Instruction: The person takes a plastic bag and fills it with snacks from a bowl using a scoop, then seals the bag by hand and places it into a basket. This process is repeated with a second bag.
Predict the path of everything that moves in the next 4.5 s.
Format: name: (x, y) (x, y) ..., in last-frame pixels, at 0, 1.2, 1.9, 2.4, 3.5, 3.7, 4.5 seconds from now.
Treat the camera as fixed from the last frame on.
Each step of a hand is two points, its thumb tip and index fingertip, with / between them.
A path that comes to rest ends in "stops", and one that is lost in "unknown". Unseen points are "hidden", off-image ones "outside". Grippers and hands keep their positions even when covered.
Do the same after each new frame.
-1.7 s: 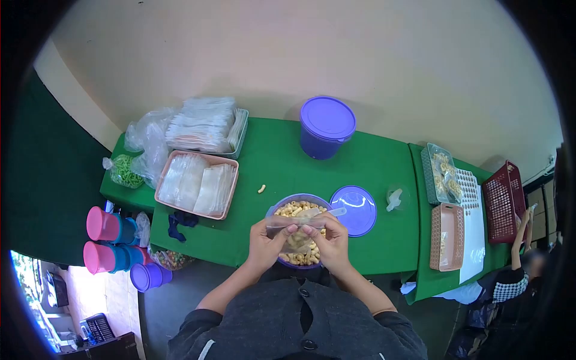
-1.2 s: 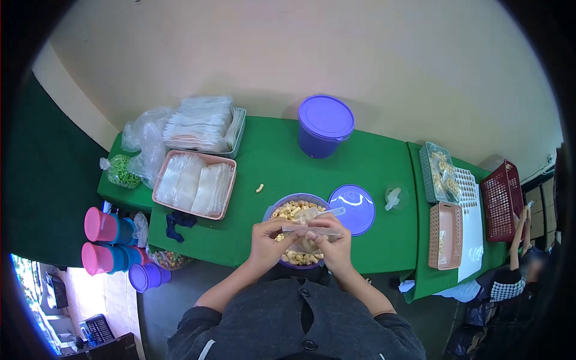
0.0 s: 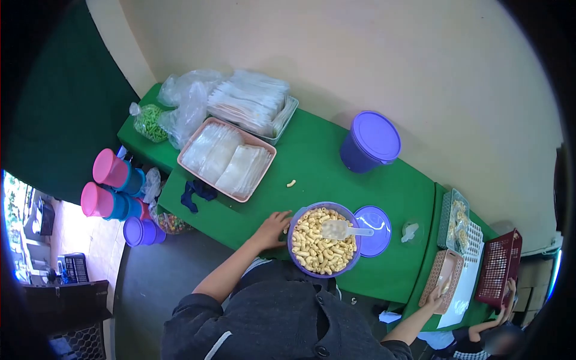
clear zip plastic bag: hidden hidden hidden (240, 171) (303, 187) (324, 197) (302, 230)
small white sachet: hidden (409, 237) (377, 216) (374, 221) hidden hidden hidden
left hand: (286, 242)/(294, 218) (290, 191)/(294, 184) (283, 198)/(288, 182) (235, 198)/(237, 185) (311, 225)/(312, 205) (330, 246)/(333, 218) (326, 262)/(348, 237)
right hand: (444, 291)/(442, 287) (417, 235)/(414, 231) (381, 211)/(378, 206) (373, 219)/(371, 212) (331, 240)/(337, 227) (330, 245)/(341, 231) (332, 251)/(330, 246)

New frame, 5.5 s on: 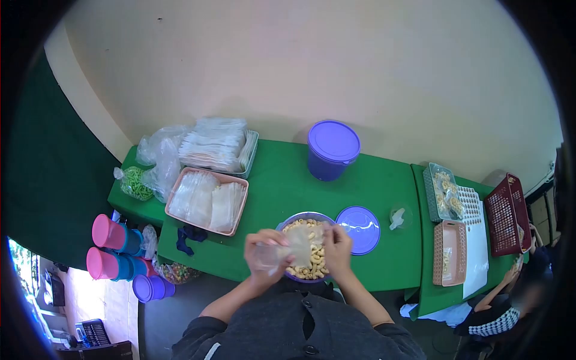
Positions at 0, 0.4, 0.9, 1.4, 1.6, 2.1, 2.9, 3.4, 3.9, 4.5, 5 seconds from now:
clear zip plastic bag: (286, 249) (247, 231) (250, 230) (255, 231) (258, 232) (259, 229) (298, 240) (275, 229) (276, 240) (286, 232) (303, 246)
translucent plastic scoop: (319, 233) (323, 231) (332, 228) (329, 227) (328, 228) (322, 227) (338, 239) (318, 239) (335, 230) (326, 232) (331, 234)
left hand: (298, 258)/(273, 242) (242, 227)/(219, 224) (253, 226)/(233, 219) (267, 228)/(250, 218) (272, 232)/(258, 219) (271, 229)/(258, 217) (313, 252)/(309, 226) (287, 233)/(275, 217) (294, 250)/(292, 223) (277, 227)/(273, 208) (304, 239)/(304, 224)
right hand: (324, 228)/(324, 237) (331, 232)/(334, 220) (335, 230)/(335, 227) (338, 224)/(334, 224) (335, 225)/(332, 225) (341, 223)/(335, 222) (344, 245)/(348, 237) (327, 231)/(325, 232) (359, 220)/(354, 221) (344, 226)/(343, 222) (311, 240)/(312, 235)

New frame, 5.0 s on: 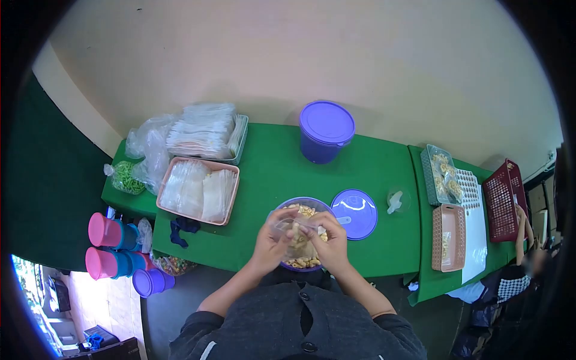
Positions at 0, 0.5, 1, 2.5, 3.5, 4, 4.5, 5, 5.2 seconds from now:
clear zip plastic bag: (296, 237) (299, 242) (298, 252) (449, 233) stops
clear zip plastic bag: hidden hidden hidden (271, 203) (270, 223) (281, 235) (278, 239) (269, 240) (272, 243)
left hand: (296, 231)/(296, 214) (298, 231)/(298, 224) (288, 237)/(295, 225) (293, 235)/(282, 225) (296, 254)/(300, 223) (299, 246)/(298, 227) (296, 245)/(296, 230) (289, 245)/(265, 224) (285, 252)/(260, 229)
right hand: (304, 230)/(305, 225) (306, 232)/(306, 228) (315, 237)/(312, 234) (292, 235)/(294, 217) (301, 245)/(304, 242) (303, 238)/(310, 241) (301, 246)/(306, 239) (294, 224)/(280, 229) (304, 216)/(290, 221)

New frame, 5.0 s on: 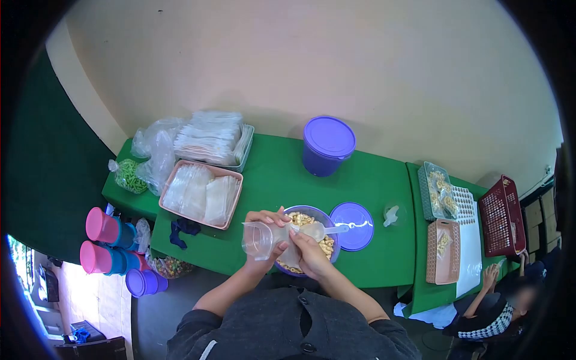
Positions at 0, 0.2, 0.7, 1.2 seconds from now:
clear zip plastic bag: (272, 241) (275, 244) (284, 247) (247, 224)
left hand: (292, 244)/(271, 223) (288, 250)/(266, 227) (296, 257)/(287, 243) (251, 226)/(243, 212)
right hand: (296, 228)/(282, 233) (305, 221)/(291, 226) (309, 213)/(297, 228) (335, 218)/(343, 210)

